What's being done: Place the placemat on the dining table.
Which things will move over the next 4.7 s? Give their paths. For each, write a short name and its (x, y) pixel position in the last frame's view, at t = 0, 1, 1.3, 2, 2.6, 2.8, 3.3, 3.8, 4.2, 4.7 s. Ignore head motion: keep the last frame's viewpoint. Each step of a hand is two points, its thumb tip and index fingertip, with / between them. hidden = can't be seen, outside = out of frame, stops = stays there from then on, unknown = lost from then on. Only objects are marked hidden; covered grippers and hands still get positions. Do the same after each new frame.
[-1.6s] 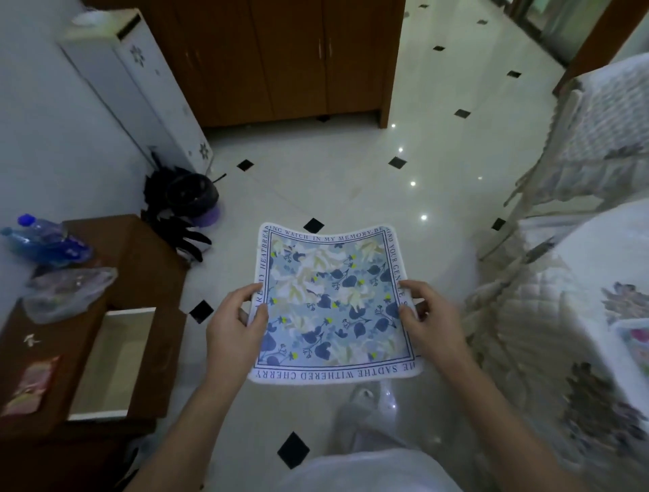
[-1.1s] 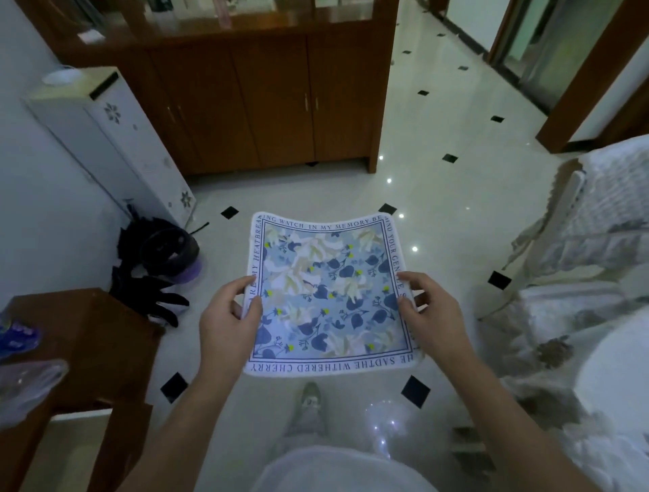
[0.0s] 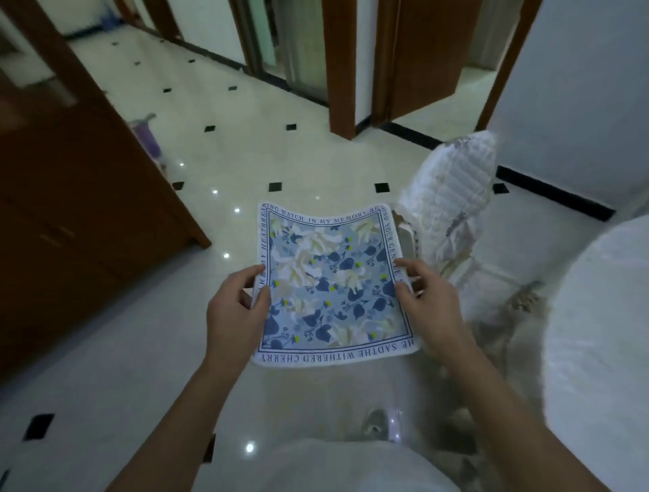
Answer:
blue floral placemat with lettered border: (332, 286) (330, 124) (351, 104) (402, 47) (506, 60) (532, 48) (615, 52) outside outside outside
left hand: (266, 289)/(263, 266) (289, 113)/(292, 101) (318, 87)/(321, 78) (377, 33)/(381, 24) (494, 32)/(503, 27) (520, 21)/(527, 17) (604, 24)/(617, 17) outside outside outside
right hand: (398, 283)/(395, 261) (368, 126)/(370, 115) (384, 109)/(387, 100) (427, 53)/(433, 44) (519, 74)/(531, 66) (550, 59)/(561, 54) (628, 62)/(644, 56) outside outside outside

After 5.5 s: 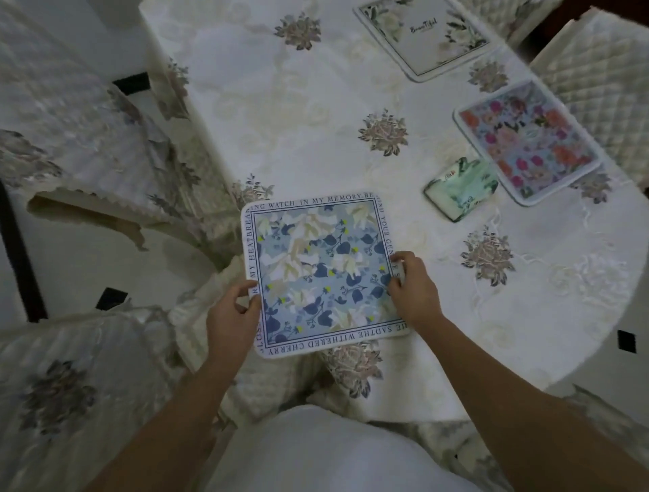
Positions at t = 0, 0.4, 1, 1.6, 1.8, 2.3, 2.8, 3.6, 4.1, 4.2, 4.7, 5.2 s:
blue floral placemat with lettered border: (322, 272) (330, 270) (378, 263) (382, 269) (380, 267) (375, 264) stops
left hand: (257, 297)/(257, 283) (261, 298)/(262, 283) (328, 310)/(321, 293) (337, 321)/(325, 305) (335, 319)/(322, 303) (328, 274)/(314, 256) (322, 246)/(310, 233) (324, 249)/(308, 237) (323, 244)/(306, 231) (320, 248)/(302, 234) (334, 287)/(315, 272) (361, 338)/(339, 319)
right hand: (394, 278)/(392, 261) (398, 273)/(395, 256) (443, 255)/(434, 233) (448, 269)/(444, 243) (447, 264)/(440, 239) (384, 237)/(375, 218) (369, 219)/(360, 200) (384, 218)/(378, 198) (390, 205)/(385, 183) (394, 205)/(389, 182) (418, 244)/(414, 218) (446, 292)/(441, 267)

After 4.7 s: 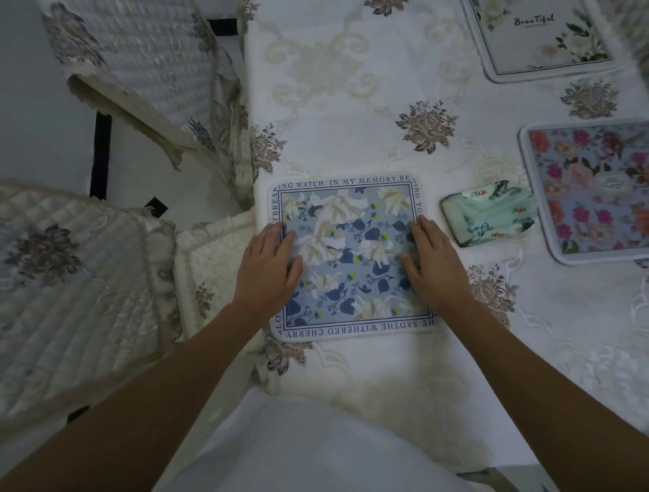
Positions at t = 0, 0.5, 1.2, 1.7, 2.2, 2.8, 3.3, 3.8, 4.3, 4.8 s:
left hand: (295, 258)/(287, 237) (294, 316)/(286, 290) (313, 373)/(307, 347) (315, 365)/(310, 337) (300, 339)/(293, 313) (293, 258)/(285, 237) (331, 210)/(327, 197) (296, 219)/(290, 204) (296, 296)/(287, 274) (309, 327)/(300, 307)
right hand: (404, 252)/(414, 223) (409, 312)/(418, 285) (383, 364)/(382, 334) (394, 364)/(392, 334) (416, 338)/(421, 308) (400, 248)/(408, 222) (348, 205)/(349, 184) (398, 214)/(405, 187) (413, 300)/(421, 268) (406, 343)/(418, 315)

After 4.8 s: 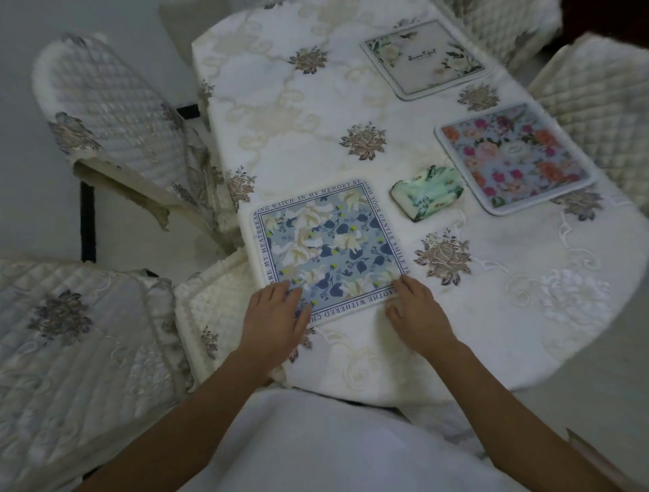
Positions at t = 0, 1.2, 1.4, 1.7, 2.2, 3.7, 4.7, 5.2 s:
left hand: (307, 306)/(296, 297) outside outside outside outside outside outside outside
right hand: (391, 303)/(395, 281) outside outside unknown

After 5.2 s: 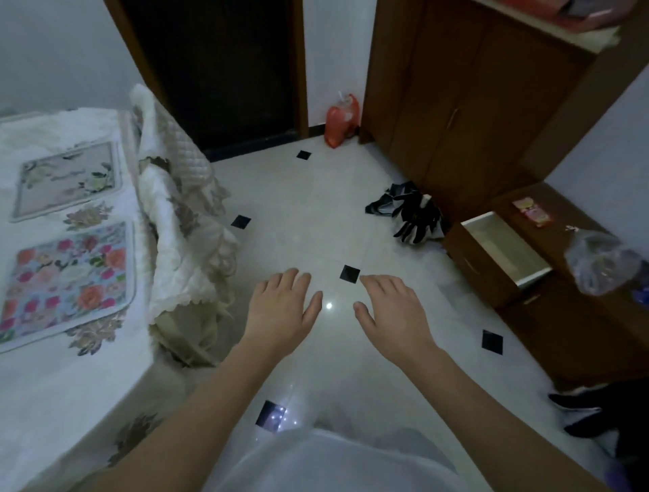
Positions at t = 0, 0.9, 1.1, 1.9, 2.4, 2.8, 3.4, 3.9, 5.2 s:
white floral placemat printed 'Beautiful': (67, 179) (67, 179) (67, 179) (67, 179) (67, 179) (67, 179) (67, 179) (67, 179) (87, 165)
left hand: (315, 295)/(301, 285) (180, 230)/(164, 242) (145, 227)/(132, 240) (80, 206)/(71, 229) (78, 197)/(74, 221) (75, 217)/(77, 240) (72, 186)/(70, 207) (81, 158)/(74, 182) (79, 169)/(66, 173)
right hand: (359, 302)/(364, 281) (213, 205)/(198, 195) (177, 199)/(162, 189) (90, 182)/(74, 182) (81, 174)/(66, 182) (79, 194)/(60, 197) (76, 168)/(60, 172) (86, 141)/(75, 145) (97, 137)/(79, 140)

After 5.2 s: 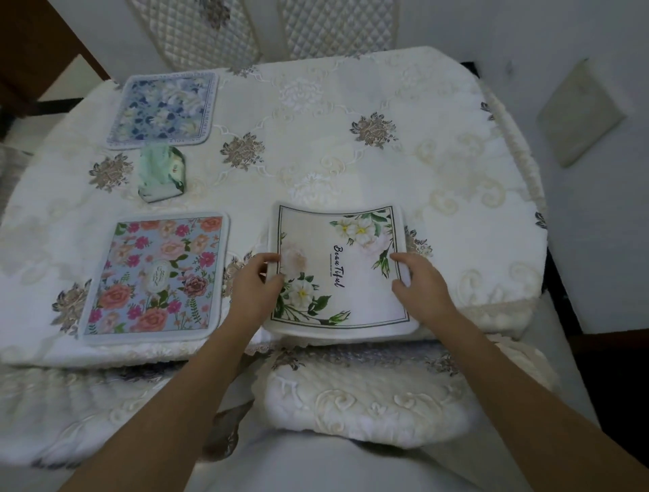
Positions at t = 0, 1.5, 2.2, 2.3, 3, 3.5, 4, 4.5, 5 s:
white floral placemat printed 'Beautiful': (340, 269) (359, 270) (359, 272) (362, 270) (362, 269) (351, 260) (353, 265) (347, 266) (343, 265)
left hand: (282, 275)/(280, 257) (296, 296)/(278, 276) (339, 322)/(322, 311) (339, 316)/(324, 303) (309, 279)/(310, 256) (314, 258)/(301, 235) (329, 225)/(326, 211) (286, 284)/(283, 273) (299, 244)/(298, 227)
right hand: (396, 281)/(392, 255) (428, 290)/(422, 266) (397, 251)/(390, 225) (408, 250)/(402, 224) (434, 296)/(430, 275) (419, 249)/(413, 233) (434, 291)/(432, 266) (370, 207)/(361, 193) (394, 245)/(392, 229)

